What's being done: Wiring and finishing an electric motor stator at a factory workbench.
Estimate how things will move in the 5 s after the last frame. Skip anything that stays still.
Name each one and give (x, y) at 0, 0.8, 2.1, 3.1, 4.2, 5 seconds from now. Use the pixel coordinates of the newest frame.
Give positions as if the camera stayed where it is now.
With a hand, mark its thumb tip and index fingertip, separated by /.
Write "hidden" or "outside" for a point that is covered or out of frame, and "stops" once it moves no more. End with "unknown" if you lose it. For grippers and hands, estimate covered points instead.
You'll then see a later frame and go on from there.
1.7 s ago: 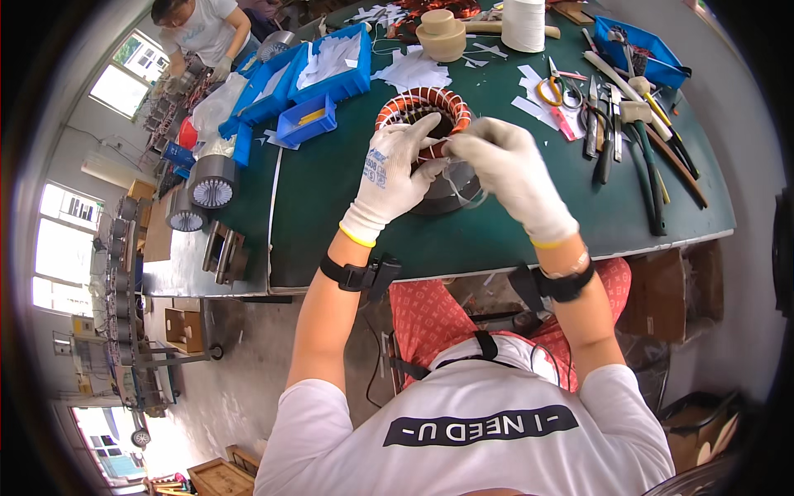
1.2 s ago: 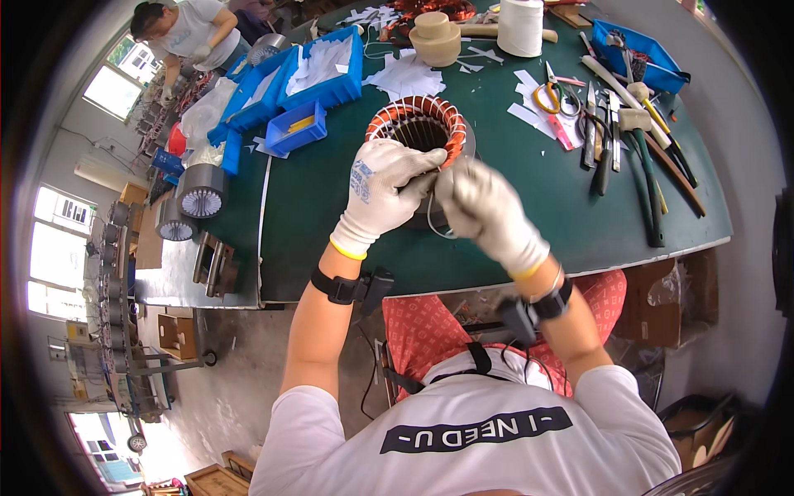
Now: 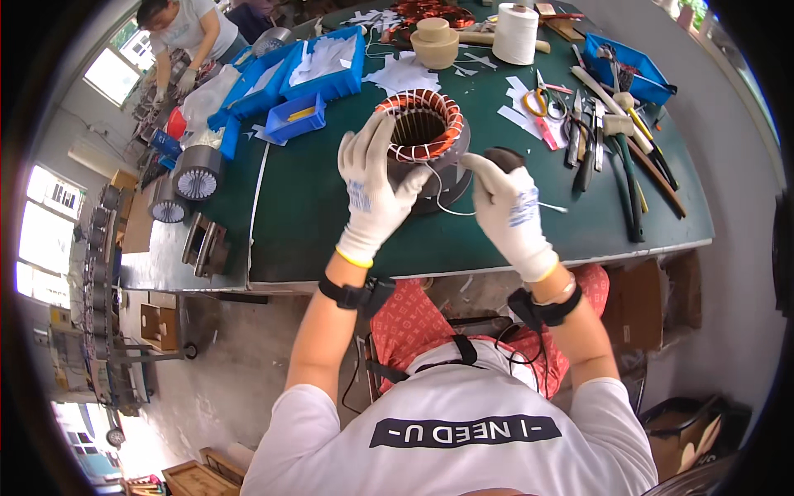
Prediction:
white lacing cord: (454, 211) (453, 186) (457, 205) (425, 161) (451, 191) (459, 180)
dark brown leather pad: (504, 159) hidden hidden (432, 190) (483, 151) (506, 146)
left hand: (435, 170)/(390, 118) (488, 226)/(484, 185) (437, 166)/(433, 146) (434, 166)/(430, 149) (444, 153)/(404, 91) (443, 163)/(437, 118)
right hand: (482, 180)/(464, 160) (502, 82)/(482, 68) (446, 147)/(456, 152) (423, 221)/(415, 207) (465, 169)/(457, 155) (499, 168)/(494, 163)

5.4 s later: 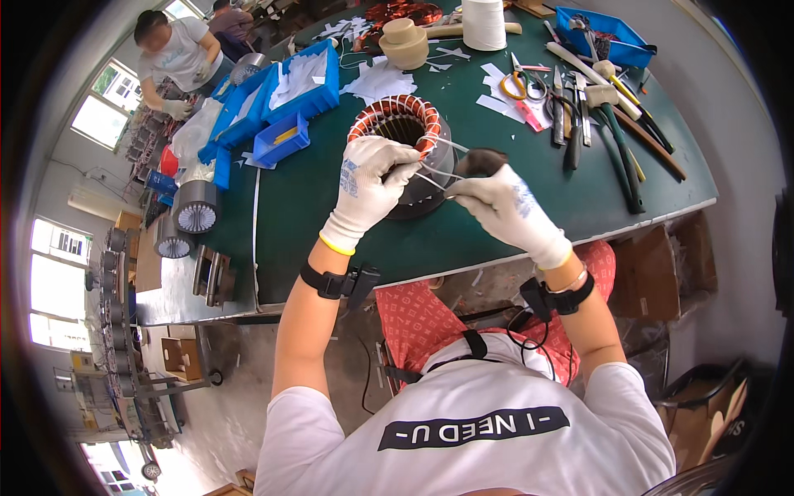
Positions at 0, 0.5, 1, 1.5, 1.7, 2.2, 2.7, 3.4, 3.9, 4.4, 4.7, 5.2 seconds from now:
white lacing cord: (433, 177) (452, 207) (419, 203) (409, 167) (433, 177) (497, 169) (477, 154) (466, 244) (450, 186) (463, 185) (415, 161) (435, 186)
metal lacing needle: (458, 146) hidden hidden hidden hidden hidden (501, 149) (484, 127) (407, 97) hidden hidden hidden
dark brown leather pad: (481, 162) (453, 148) (440, 166) (427, 185) (473, 164) (583, 185) hidden hidden hidden (501, 141) (451, 152) (457, 143)
left hand: (419, 166)/(413, 162) (416, 164)/(410, 156) (418, 169)/(415, 165) (423, 167)/(416, 148) (418, 163)/(411, 150) (429, 163)/(424, 149) (420, 163)/(415, 147) (421, 166)/(415, 150) (427, 158)/(424, 134) (421, 161)/(413, 138) (418, 164)/(412, 127) (418, 157)/(410, 112)
right hand: (458, 201)/(452, 191) (436, 155)/(445, 154) (426, 151)/(408, 160) (418, 218)/(410, 212) (447, 204)/(435, 183) (563, 186)/(570, 186) (514, 157)/(495, 147) (496, 149)/(480, 126) (425, 107)/(416, 94) (469, 165)/(465, 158) (439, 176)/(425, 168) (439, 95)/(438, 74)

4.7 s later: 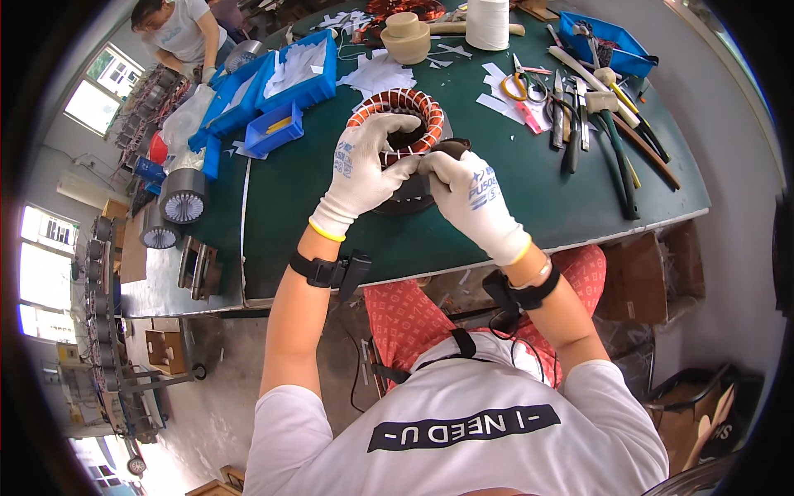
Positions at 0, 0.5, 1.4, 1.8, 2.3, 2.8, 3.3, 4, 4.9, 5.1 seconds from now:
white lacing cord: (413, 156) (432, 183) (436, 143) (438, 143) (446, 202) (453, 209) (458, 215) (422, 172) (452, 158) (440, 161)
metal lacing needle: hidden hidden (444, 123) (447, 124) (482, 145) (508, 163) (514, 171) stops
dark brown leather pad: (450, 149) (457, 140) (468, 125) (472, 128) (491, 216) hidden hidden (437, 173) (443, 183) (466, 166)
left hand: (416, 159)/(412, 122) (416, 152)/(411, 106) (425, 153)/(408, 96) (424, 153)/(410, 99) (424, 159)/(411, 108) (422, 161)/(420, 138) (422, 162)/(411, 112) (421, 165)/(418, 148) (428, 150)/(420, 140) (426, 153)/(419, 141)
right hand: (437, 173)/(423, 164) (443, 91)/(442, 69) (468, 144)/(456, 138) (473, 147)/(458, 141) (501, 259)/(493, 253) (515, 176)/(515, 163) (427, 150)/(439, 161) (441, 189)/(426, 201) (436, 184)/(444, 185) (456, 172)/(462, 176)

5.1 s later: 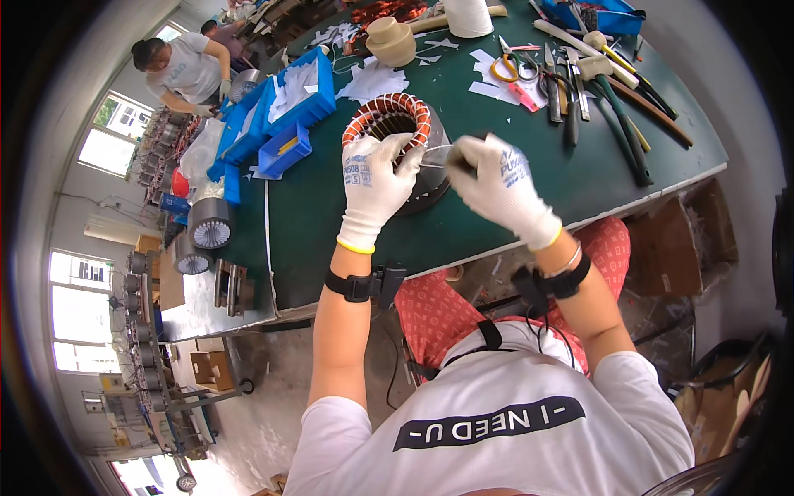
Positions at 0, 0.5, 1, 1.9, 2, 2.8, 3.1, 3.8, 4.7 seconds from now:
white lacing cord: (435, 156) (444, 161) (440, 177) (420, 193) (486, 159) (427, 180) (419, 185) (433, 206) (412, 184)
pink utility knife: (524, 97) (524, 97) (524, 97) (524, 97) (524, 97) (524, 97) (524, 97) (475, 122) (441, 171)
left hand: (422, 151)/(414, 140) (423, 150)/(415, 139) (422, 152)/(414, 141) (417, 154)/(410, 144) (422, 154)/(415, 143) (428, 155)/(414, 140) (436, 224)/(431, 223) (447, 242)/(447, 231) (422, 197)/(413, 188)
right hand: (453, 164)/(460, 167) (463, 147)/(449, 157) (460, 188)/(447, 182) (449, 213)/(435, 209) (532, 165)/(516, 162) (437, 194)/(424, 210) (503, 82)/(504, 85) (475, 139)/(476, 120) (428, 180)/(439, 163)

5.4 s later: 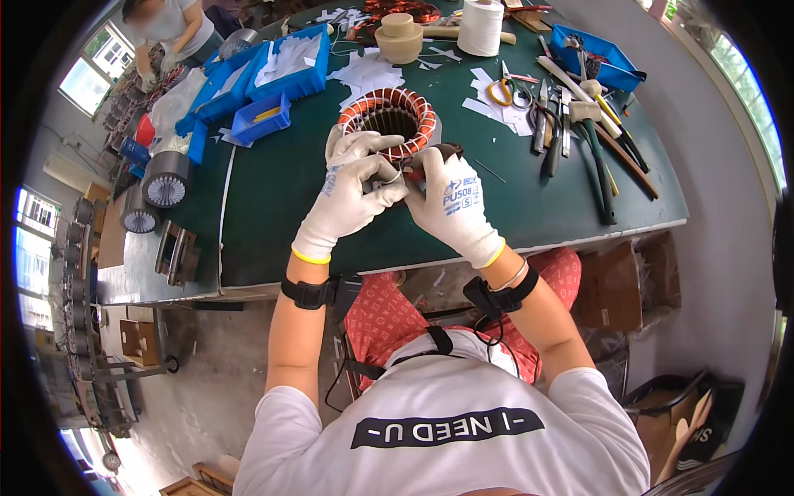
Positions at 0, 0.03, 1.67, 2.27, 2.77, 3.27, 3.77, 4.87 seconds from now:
white lacing cord: (393, 179) (394, 179) (395, 181) (395, 181) (401, 191) (273, 210) (489, 252) (529, 261)
pink utility knife: (413, 172) (414, 172) (415, 175) (416, 175) (422, 164) (510, 121) (519, 133) (519, 133)
dark brown leather pad: (447, 151) (447, 151) (449, 156) (454, 156) (464, 148) hidden hidden (550, 272)
left hand: (400, 188)/(389, 185) (401, 189)/(390, 185) (403, 192)/(390, 188) (402, 194)/(388, 190) (397, 204)/(390, 196) (277, 224)/(275, 219) (473, 263)/(471, 251) (489, 281)/(499, 270)
right hand: (407, 185)/(419, 166) (407, 185)/(419, 165) (407, 188)/(420, 169) (408, 182)/(423, 169) (408, 181)/(427, 158) (485, 129)/(497, 113) (522, 241)/(506, 242) (535, 267)/(538, 266)

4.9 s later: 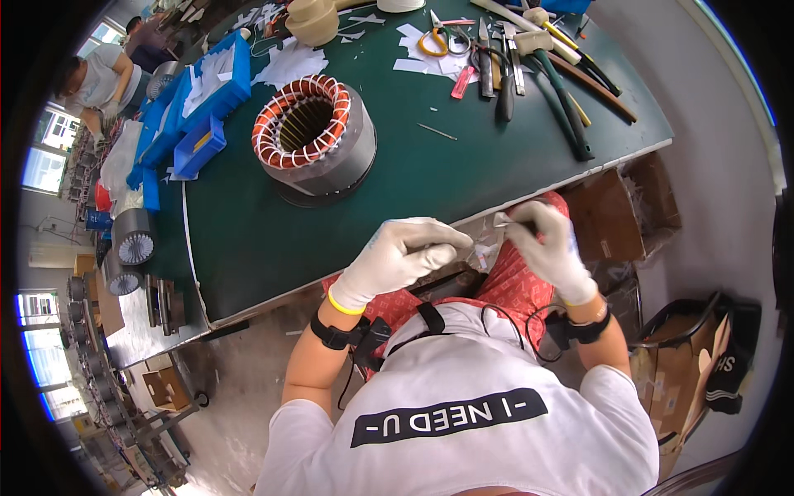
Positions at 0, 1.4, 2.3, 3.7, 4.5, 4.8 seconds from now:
motor stator with copper windings: (313, 134) (316, 131) (301, 132) (308, 140) (332, 143) (327, 142)
dark brown leather pad: (526, 228) (549, 156) (538, 145) (535, 169) hidden hidden
left hand: (453, 258)/(464, 242) (445, 136)/(440, 133) (334, 110)/(319, 140) (321, 155)/(310, 155) (262, 307)/(261, 305) (227, 299)/(229, 299)
right hand: (508, 226)/(511, 223) (533, 160)/(544, 149) (522, 145)/(528, 138) (516, 195)/(521, 168) (431, 163)/(415, 99) (350, 180)/(328, 151)

